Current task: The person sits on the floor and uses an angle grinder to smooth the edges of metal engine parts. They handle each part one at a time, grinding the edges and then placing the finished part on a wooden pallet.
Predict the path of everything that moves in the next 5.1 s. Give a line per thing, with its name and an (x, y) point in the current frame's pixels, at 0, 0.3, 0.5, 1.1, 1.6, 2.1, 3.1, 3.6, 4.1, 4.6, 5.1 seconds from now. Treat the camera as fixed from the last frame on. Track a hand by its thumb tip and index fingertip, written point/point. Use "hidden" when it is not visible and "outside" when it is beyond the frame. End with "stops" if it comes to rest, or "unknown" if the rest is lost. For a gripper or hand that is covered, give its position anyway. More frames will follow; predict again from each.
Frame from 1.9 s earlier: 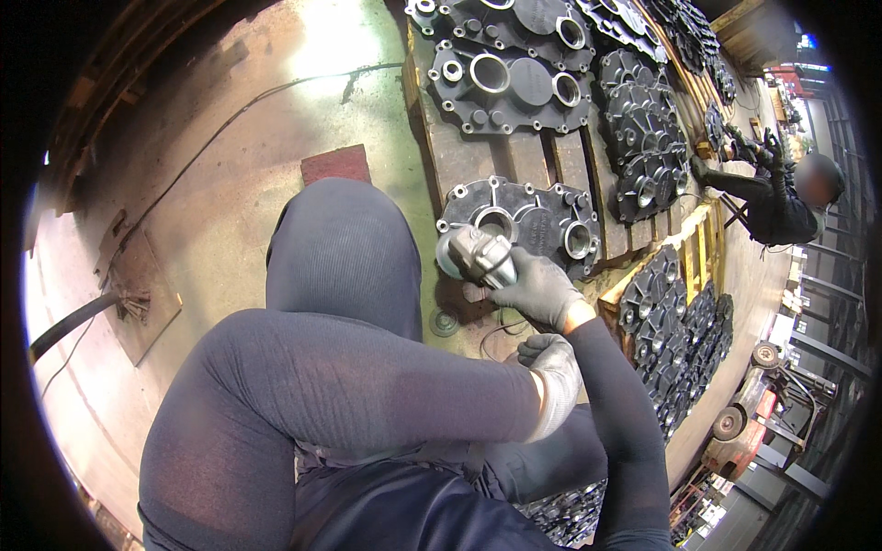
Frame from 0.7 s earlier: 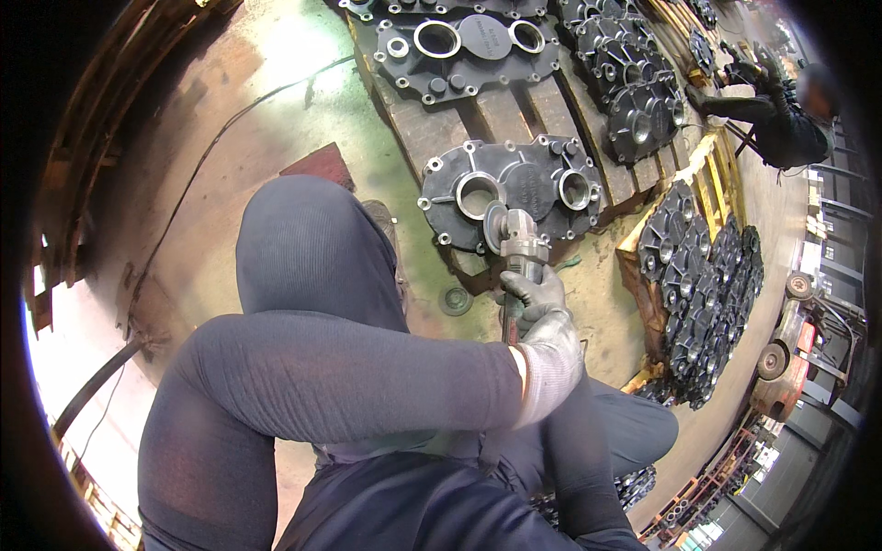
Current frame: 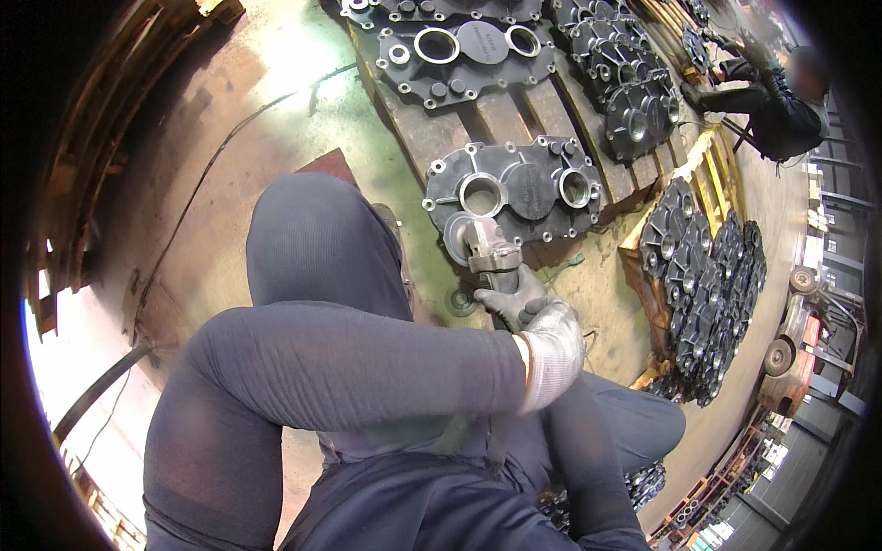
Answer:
grey angle grinder: (496, 269) (502, 241) (496, 234) (566, 235) (690, 284) (731, 288) (672, 294) (619, 284) (624, 265) (627, 228) (628, 222)
left hand: (533, 365)/(539, 348) (538, 360)/(537, 345) (538, 367)/(542, 353) (537, 369)/(540, 355) (517, 298)/(511, 287) (530, 322)/(522, 307) (513, 330)/(510, 324) (510, 348)/(504, 344) (526, 367)/(522, 359) stops
right hand: (478, 296)/(501, 269) (496, 276)/(521, 240) (498, 264)/(520, 227) (575, 268)/(592, 228) (695, 263)/(690, 256) (748, 277)/(727, 266) (675, 278)/(669, 276) (607, 289)/(620, 281) (611, 269)/(627, 264) (617, 237)/(633, 232) (618, 233)/(634, 227)

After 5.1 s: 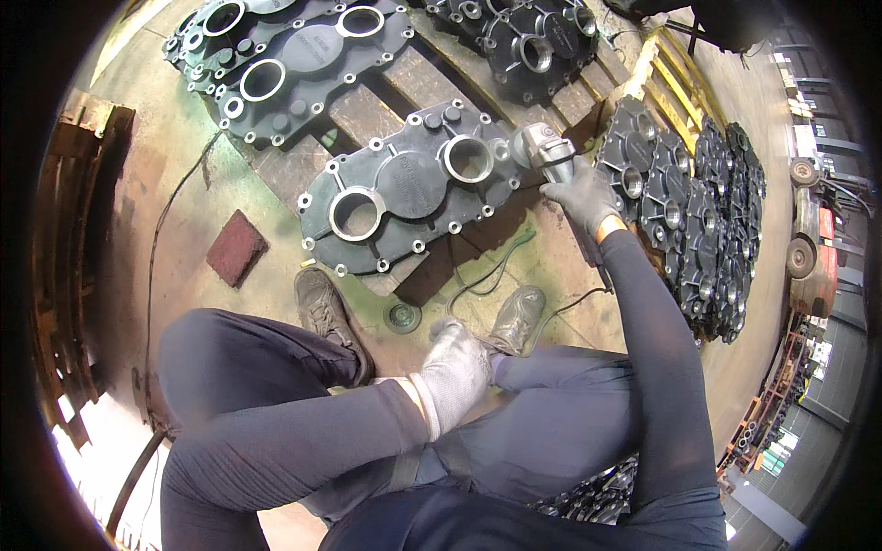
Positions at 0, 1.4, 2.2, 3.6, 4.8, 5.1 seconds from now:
grey angle grinder: (558, 171) (550, 226) (559, 226) (527, 255) (509, 273) (504, 274)
right hand: (548, 189)/(571, 173) (538, 243)/(561, 223) (544, 240)/(569, 222) (517, 275)/(539, 252) (497, 295)/(520, 265) (495, 298)/(518, 270)

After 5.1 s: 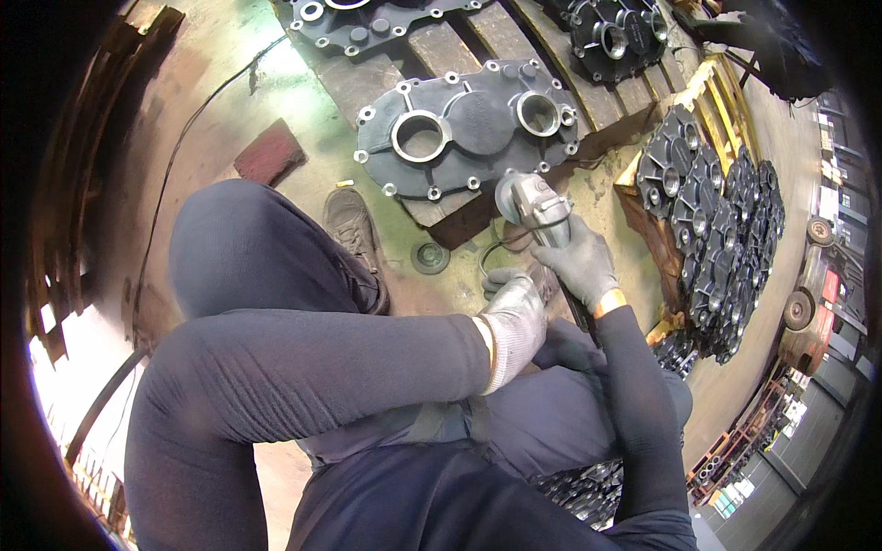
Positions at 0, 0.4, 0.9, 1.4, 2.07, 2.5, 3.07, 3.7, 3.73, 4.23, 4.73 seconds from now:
grey angle grinder: (550, 229) (523, 237) (518, 236) (499, 242) (488, 242) (495, 246) (484, 224) (501, 218) (498, 219) (482, 226) (472, 235)
left hand: (498, 340)/(496, 319) (498, 345)/(496, 327) (504, 348)/(500, 329) (495, 356)/(494, 334) (500, 350)/(491, 330) (502, 355)/(498, 334) (511, 350)/(507, 337) (487, 347)/(480, 342) stops
right hand: (538, 249)/(562, 229) (515, 264)/(536, 232) (511, 257)/(532, 225) (488, 269)/(508, 236) (482, 269)/(500, 232) (487, 273)/(501, 236) (479, 261)/(506, 225) (492, 254)/(514, 216) (489, 254)/(511, 217) (475, 260)/(501, 229) (464, 270)/(489, 238)

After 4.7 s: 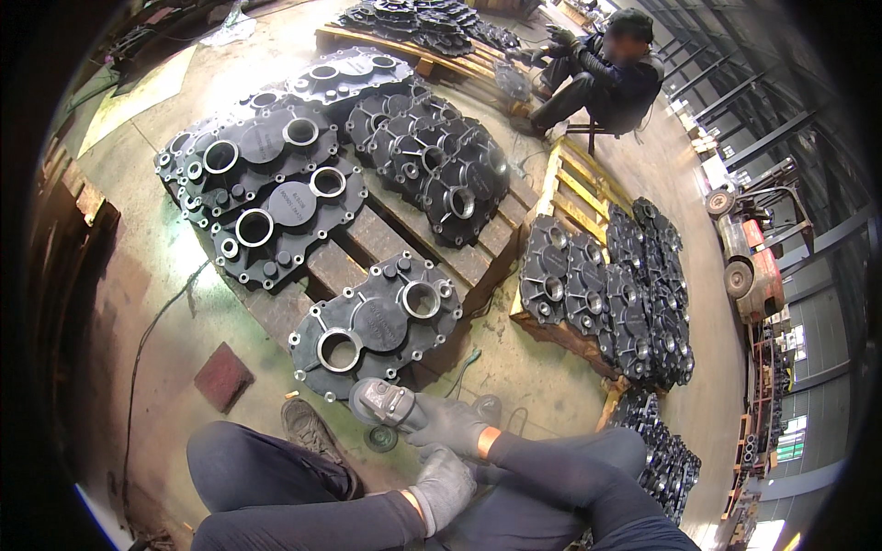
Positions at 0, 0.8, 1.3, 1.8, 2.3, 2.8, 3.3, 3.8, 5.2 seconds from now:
grey angle grinder: (405, 412) (399, 408) (382, 425) (381, 422) (377, 424) (378, 418) (384, 424) (352, 405) (350, 407)
left hand: (449, 491)/(445, 483) (456, 492)/(447, 480) (449, 500)/(438, 484) (449, 485)/(441, 470) (454, 491)/(446, 479) (440, 492)/(433, 480) (446, 494)/(439, 484) (439, 504)/(430, 487) (398, 497)/(416, 491)
right hand: (409, 440)/(419, 409) (401, 437)/(405, 400) (385, 452)/(391, 417) (382, 448)/(384, 411) (382, 451)/(382, 412) (383, 445)/(379, 406) (390, 451)/(387, 412) (356, 434)/(358, 395) (352, 434)/(359, 400)

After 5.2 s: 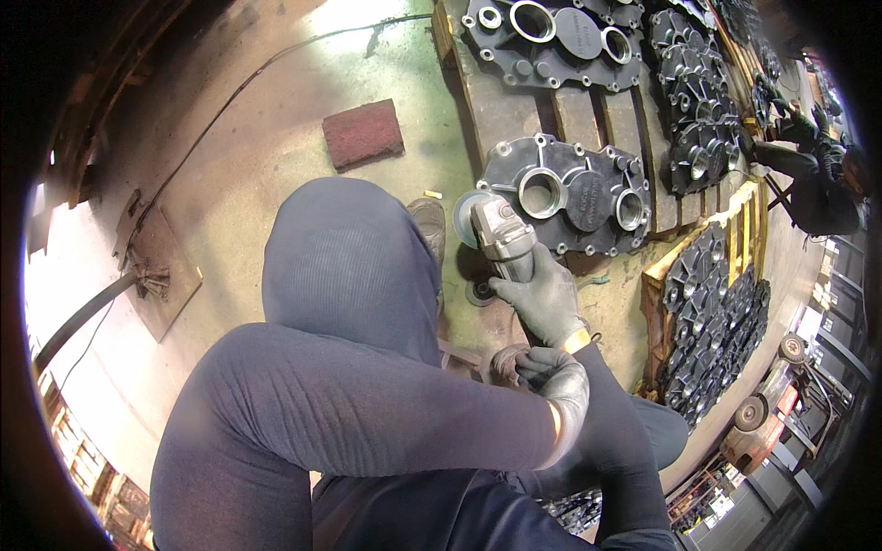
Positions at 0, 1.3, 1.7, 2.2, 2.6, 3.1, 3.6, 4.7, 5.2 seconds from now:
grey angle grinder: (513, 255) (712, 318) (745, 372) (740, 370) (738, 370) (733, 366) (730, 362) (733, 356) (733, 364)
dark grey metal gearbox cover: (571, 197) (571, 197) (571, 197) (571, 197) (560, 182) (554, 183) (556, 199) (599, 197) (577, 191)
left hand: (499, 376)/(511, 377) (512, 388)/(516, 371) (540, 302)/(535, 296) (560, 275)/(571, 265) (600, 229)/(621, 208) (594, 222)/(616, 210) (587, 248)/(612, 241) (634, 197)/(628, 174) (618, 176)/(604, 147)
right hand: (497, 283)/(522, 253) (722, 307)/(714, 296) (781, 361)/(771, 340) (775, 363)/(765, 338) (774, 362)/(759, 340) (772, 352)/(754, 330) (770, 350)/(749, 326) (762, 346)/(744, 327) (761, 353)/(740, 334)

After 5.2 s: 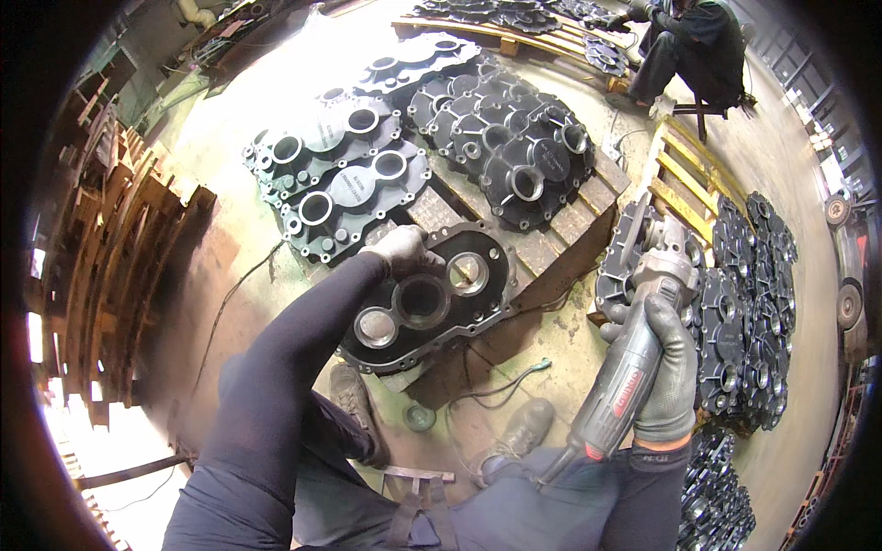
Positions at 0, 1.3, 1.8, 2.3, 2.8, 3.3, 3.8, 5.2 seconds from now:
grey angle grinder: (634, 344) (517, 314) (497, 307) (491, 292) (466, 295) (447, 290) (416, 309) (392, 345)
left hand: (441, 263)/(424, 249) (454, 450)/(464, 437) (466, 439)/(472, 427) (471, 442)/(479, 430) (471, 448)/(483, 430) (470, 444)/(476, 426) (464, 444)/(465, 426) (456, 454)/(465, 435)
right hand: (657, 298)/(631, 300) (493, 304)/(511, 302) (474, 296)/(492, 296) (466, 287)/(489, 282) (444, 308)/(473, 291) (427, 305)/(456, 288) (401, 328)/(425, 298) (403, 365)/(404, 332)

